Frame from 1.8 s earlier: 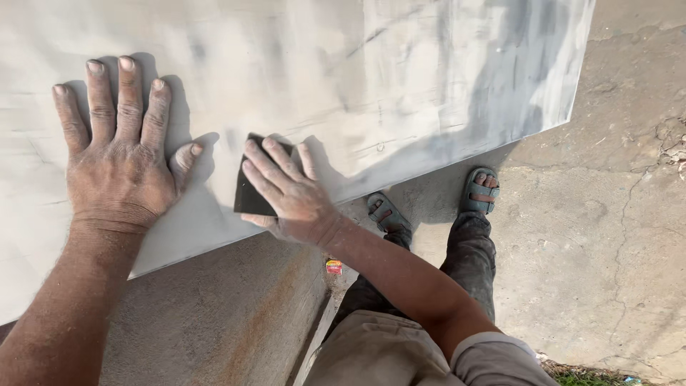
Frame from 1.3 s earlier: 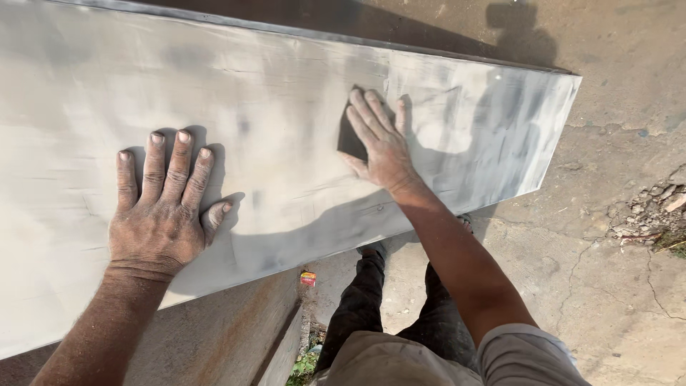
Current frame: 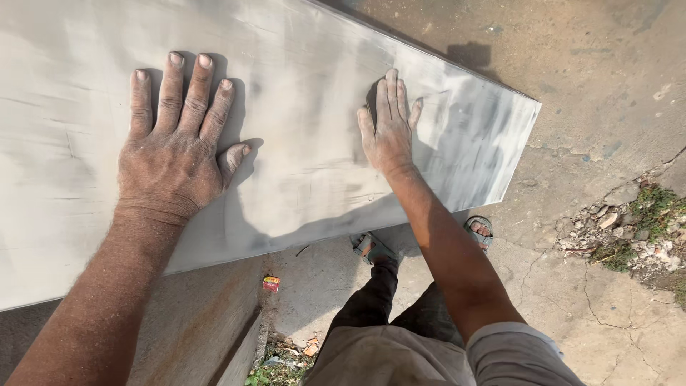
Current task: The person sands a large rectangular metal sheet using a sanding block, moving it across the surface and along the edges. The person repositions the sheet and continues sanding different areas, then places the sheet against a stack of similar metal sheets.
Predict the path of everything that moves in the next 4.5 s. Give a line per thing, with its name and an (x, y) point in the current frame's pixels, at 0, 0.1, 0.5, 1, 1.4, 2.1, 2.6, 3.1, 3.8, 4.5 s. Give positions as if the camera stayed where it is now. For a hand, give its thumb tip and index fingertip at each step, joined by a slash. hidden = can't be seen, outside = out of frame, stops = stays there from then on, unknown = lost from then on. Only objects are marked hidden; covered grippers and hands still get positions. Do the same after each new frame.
dark folded sandpaper pad: (381, 101) (390, 65) (392, 67) (366, 197) (389, 163) (428, 112) (397, 136) (360, 164) (354, 46) (298, 33)
left hand: (251, 148)/(227, 85) (252, 148)/(227, 85) (253, 145)/(226, 84) (248, 141)/(219, 83) (243, 147)/(211, 98) (233, 161)/(204, 116) (239, 152)/(203, 112) unknown
right hand: (362, 129)/(382, 100) (366, 114)/(385, 85) (363, 125)/(384, 96) (352, 188)/(373, 157) (374, 172)/(392, 146) (413, 135)/(428, 119) (403, 118)/(417, 98) (345, 167)/(364, 136) (339, 99)/(358, 67) (255, 73)/(270, 17)

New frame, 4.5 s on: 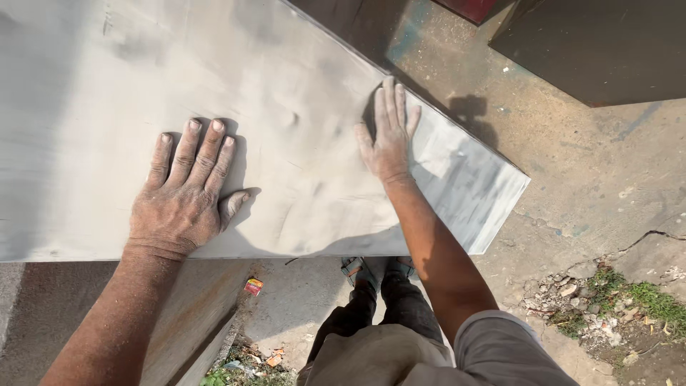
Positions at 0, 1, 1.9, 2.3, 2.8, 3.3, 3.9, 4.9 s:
dark folded sandpaper pad: (377, 107) (396, 143) outside (250, 15) outside (20, 193) outside (68, 270)
left hand: (250, 203)/(230, 152) (254, 202)/(238, 145) (255, 201)/(238, 143) (256, 198)/(240, 141) (258, 197)/(240, 142) (259, 188)/(239, 138) (266, 179)/(245, 136) (259, 177)/(238, 135)
right hand: (338, 127)/(360, 92) (354, 90)/(371, 62) (224, 29)/outside (254, 42)/outside outside (44, 150)/outside outside (86, 233)/(1, 210)

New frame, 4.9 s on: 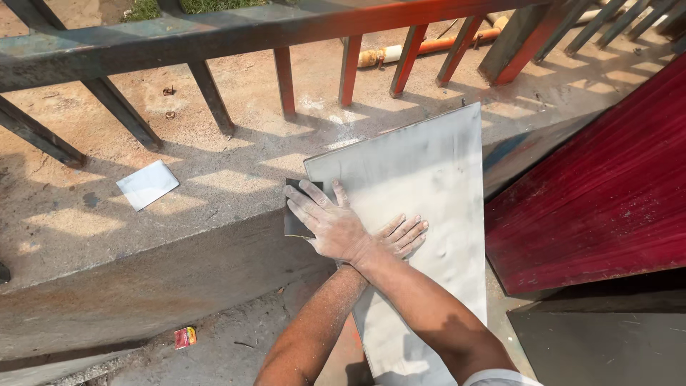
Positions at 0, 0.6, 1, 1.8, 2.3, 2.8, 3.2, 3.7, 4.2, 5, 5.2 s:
dark folded sandpaper pad: (302, 208) (481, 102) (460, 132) (398, 136) (345, 189) (340, 163) (330, 212) (324, 170) (351, 163) (367, 192) (409, 153)
left hand: (413, 255)/(428, 229) (410, 263)/(425, 235) (413, 257)/(421, 230) (411, 263)/(425, 240) (375, 328)/(364, 317) (351, 288)/(328, 261) (361, 290)/(340, 266) (361, 291)/(344, 272) (361, 293)/(342, 274) (369, 296)/(345, 273) (368, 294)/(344, 275)
right hand: (329, 202)/(328, 164) (431, 128)/(445, 94) (375, 168)/(385, 138) (376, 159)/(392, 128) (330, 216)/(342, 180) (326, 197)/(339, 162) (313, 209)/(311, 176) (315, 196)/(314, 166) (328, 190)/(330, 163) (364, 203)/(373, 167) (377, 173)/(396, 141)

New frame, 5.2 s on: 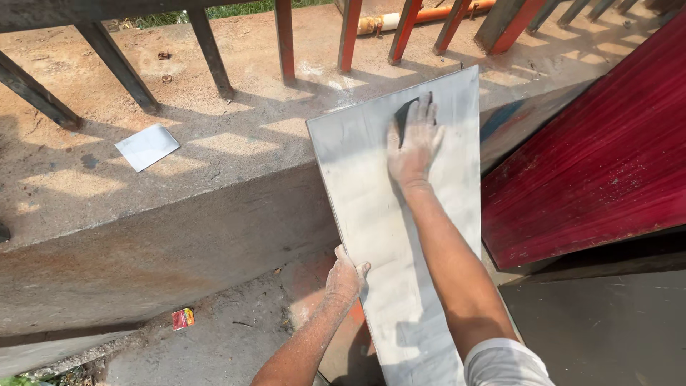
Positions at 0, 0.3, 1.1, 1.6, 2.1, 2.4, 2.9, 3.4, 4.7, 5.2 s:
dark folded sandpaper pad: (409, 120) (447, 104) (335, 214) (456, 133) (466, 216) (472, 126) (478, 163) (497, 280) (322, 174) (328, 208)
left hand: (368, 264)/(344, 247) (364, 266)/(341, 253) (368, 266)/(348, 254) (365, 267)/(341, 254) (402, 215)/(414, 187) (425, 206)/(425, 174) (419, 205)/(420, 175) (411, 204)/(410, 175) outside/(376, 382) (319, 385)/(312, 371)
right hand: (378, 140)/(397, 107) (390, 135)/(416, 99) (358, 218)/(364, 182) (393, 173)/(403, 137) (446, 210)/(467, 183) (457, 140)/(466, 119) (462, 133)/(471, 127) (478, 252)/(492, 248) (325, 224)/(330, 191) (333, 236)/(323, 211)

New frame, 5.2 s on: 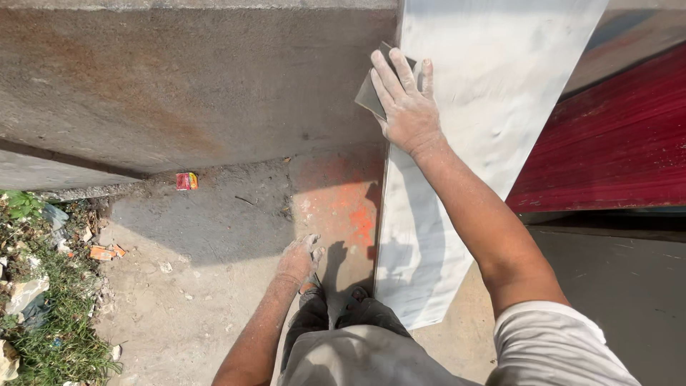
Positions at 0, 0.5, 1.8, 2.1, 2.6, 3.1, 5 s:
dark folded sandpaper pad: (382, 83) (390, 200) (402, 154) outside outside (405, 37) (394, 243)
left hand: (321, 261)/(316, 248) (387, 275)/(359, 236) (420, 156)/(416, 126) (425, 64)/(418, 23) outside (441, 63)/(400, 46) (411, 253)/(387, 251)
right hand: (377, 117)/(376, 84) (398, 206)/(381, 186) (445, 115)/(446, 91) (446, 120)/(447, 98) (442, 121)/(445, 96) (443, 109)/(444, 87) unknown

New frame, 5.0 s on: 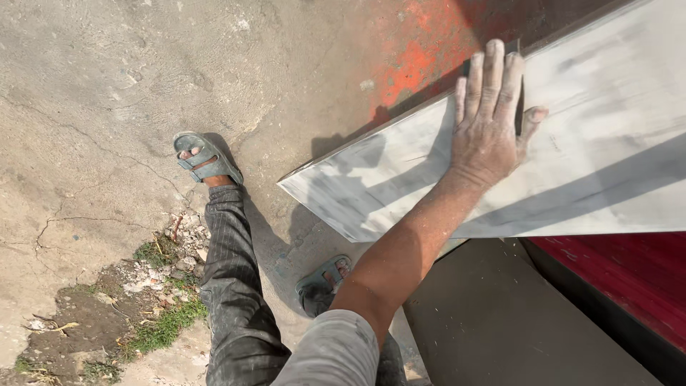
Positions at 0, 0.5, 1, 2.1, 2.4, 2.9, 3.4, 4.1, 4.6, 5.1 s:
dark folded sandpaper pad: (504, 86) (386, 156) (476, 113) hidden outside outside hidden outside outside hidden
left hand: (502, 131)/(473, 87) (412, 148)/(394, 119) (501, 137)/(500, 92) outside outside outside unknown

